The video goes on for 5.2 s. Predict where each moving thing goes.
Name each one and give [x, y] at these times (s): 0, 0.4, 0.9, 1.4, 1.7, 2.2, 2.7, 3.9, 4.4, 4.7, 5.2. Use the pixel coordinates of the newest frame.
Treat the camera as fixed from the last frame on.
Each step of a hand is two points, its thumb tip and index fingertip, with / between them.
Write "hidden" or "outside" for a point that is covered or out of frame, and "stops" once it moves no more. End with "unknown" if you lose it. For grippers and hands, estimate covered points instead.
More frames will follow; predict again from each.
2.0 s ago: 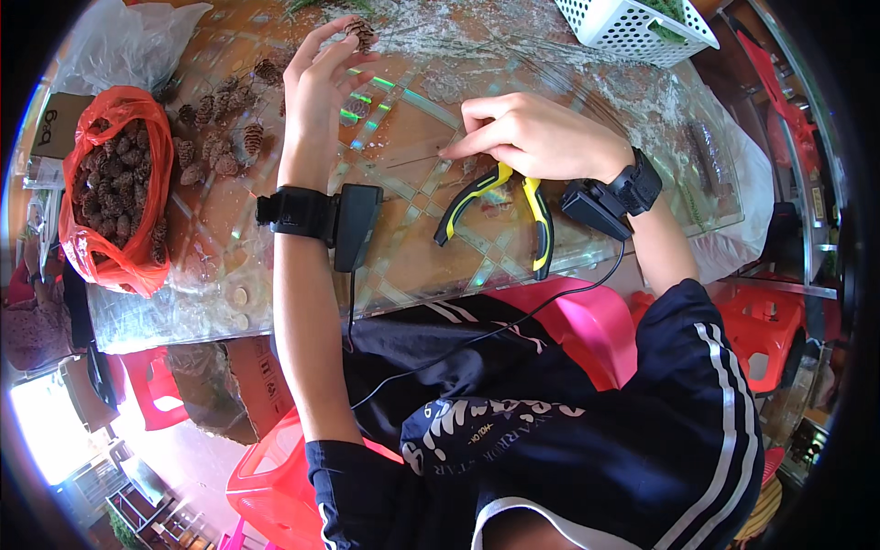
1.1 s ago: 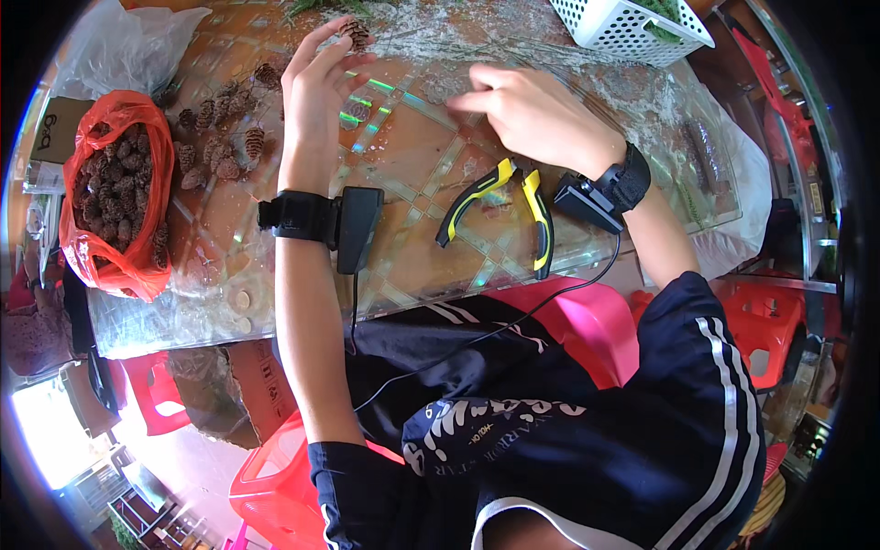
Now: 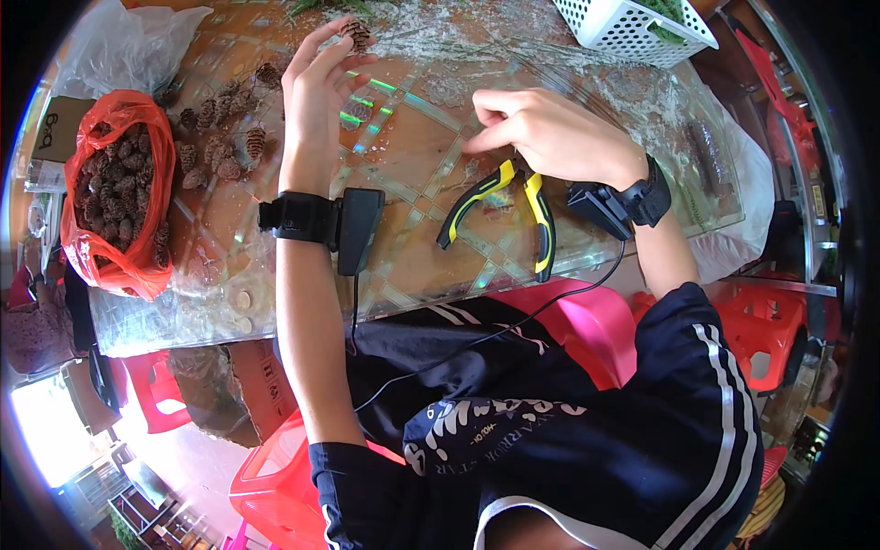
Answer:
small brown pine cone: [355, 34] [356, 36] [356, 37] [354, 38] [354, 39] [356, 38] [355, 38] [398, 46] [399, 47] [399, 46] [420, 66]
right hand: [517, 136]/[479, 137] [527, 119]/[482, 118] [533, 117]/[493, 114] [521, 130]/[479, 131] [525, 109]/[484, 105] [534, 101]/[495, 96] [537, 109]/[496, 105] [531, 56]/[494, 44] [531, 60]/[496, 50] [538, 59]/[501, 48] [529, 59]/[497, 50]

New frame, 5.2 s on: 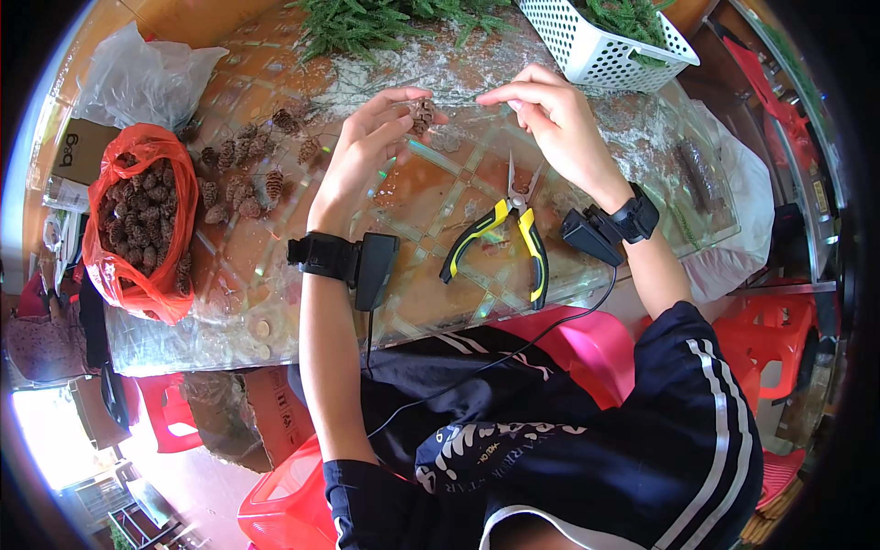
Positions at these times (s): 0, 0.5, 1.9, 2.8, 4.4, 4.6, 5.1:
small brown pine cone: [421, 115] [427, 119] [410, 106] [418, 107] [449, 141] [452, 140] [457, 124]
thin wire piece: [461, 104] [465, 111] [472, 96] [469, 98] [471, 133] [469, 135] [474, 121]
left hand: [409, 116]/[423, 94] [419, 130]/[427, 102] [413, 127]/[405, 89] [417, 124]/[414, 86] [443, 155]/[444, 121] [447, 159]/[449, 126] [450, 138]/[456, 108]
right hand: [518, 103]/[488, 97] [500, 114]/[489, 105] [516, 97]/[503, 92] [515, 98]/[503, 95] [491, 129]/[484, 123] [486, 139]/[482, 134] [484, 125]/[483, 123]

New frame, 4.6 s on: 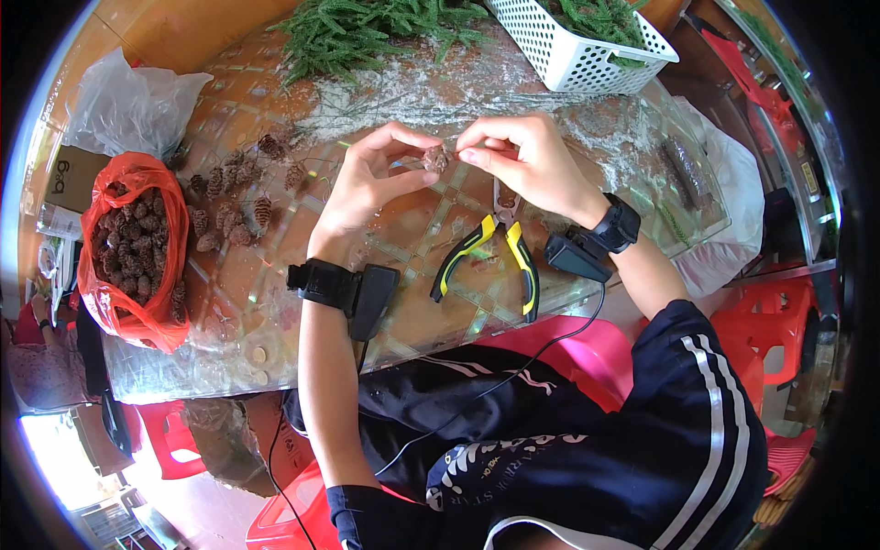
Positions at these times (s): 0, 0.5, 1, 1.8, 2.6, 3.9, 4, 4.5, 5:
small brown pine cone: [436, 158] [440, 142] [411, 128] [416, 134] [431, 143] [434, 178] [436, 192] [435, 153] [439, 160]
thin wire piece: [452, 153] [456, 138] [443, 123] [442, 124] [446, 129] [449, 155] [442, 160] [449, 138] [436, 145]
left hand: [431, 178]/[432, 145] [433, 157]/[438, 126] [401, 128]/[407, 113] [399, 133]/[410, 118] [410, 142]/[424, 125] [416, 150]/[425, 163] [426, 160]/[424, 175] [429, 156]/[438, 140] [424, 155]/[419, 144]
right hand: [469, 155]/[465, 150] [466, 141]/[465, 139] [475, 127]/[467, 119] [479, 126]/[459, 119] [467, 135]/[450, 132] [465, 147]/[460, 153] [461, 156]/[457, 160] [467, 139]/[459, 138] [454, 161]/[431, 143]

